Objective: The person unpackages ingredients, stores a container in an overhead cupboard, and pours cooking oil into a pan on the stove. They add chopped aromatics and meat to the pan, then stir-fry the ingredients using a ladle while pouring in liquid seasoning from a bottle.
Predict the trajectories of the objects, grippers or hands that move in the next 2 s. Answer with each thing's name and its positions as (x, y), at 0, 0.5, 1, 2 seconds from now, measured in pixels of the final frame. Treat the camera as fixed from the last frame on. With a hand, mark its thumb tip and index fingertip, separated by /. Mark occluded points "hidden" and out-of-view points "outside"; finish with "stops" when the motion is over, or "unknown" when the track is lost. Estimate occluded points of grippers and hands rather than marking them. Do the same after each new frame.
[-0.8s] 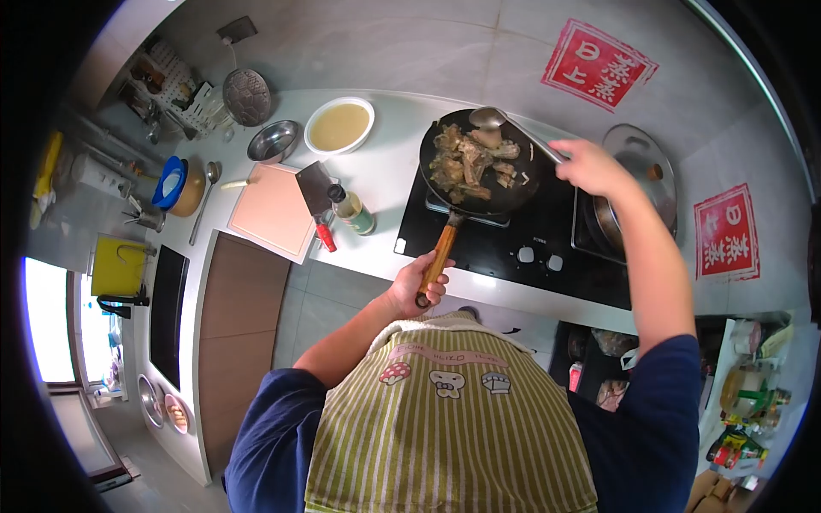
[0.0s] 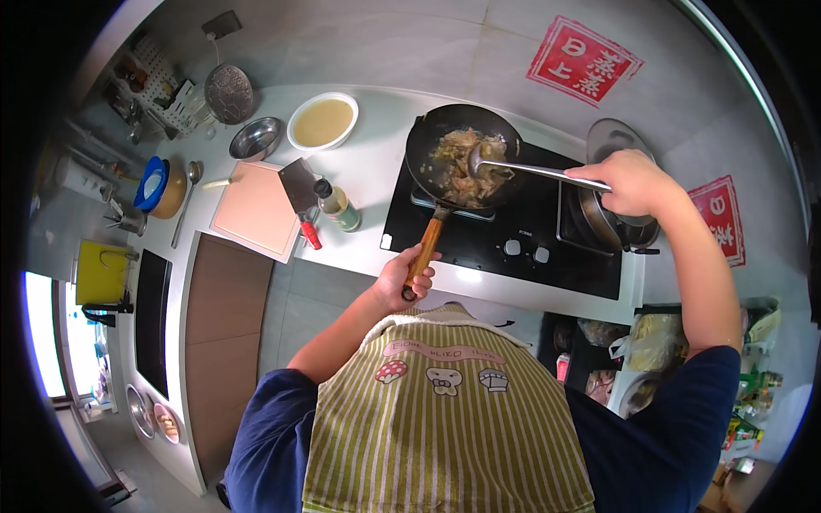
long metal ladle: (532, 169) (494, 179) (542, 160) (534, 182)
right hand: (615, 197)/(574, 177) (575, 197)/(535, 185) (626, 194)/(590, 175) (590, 222)/(568, 192)

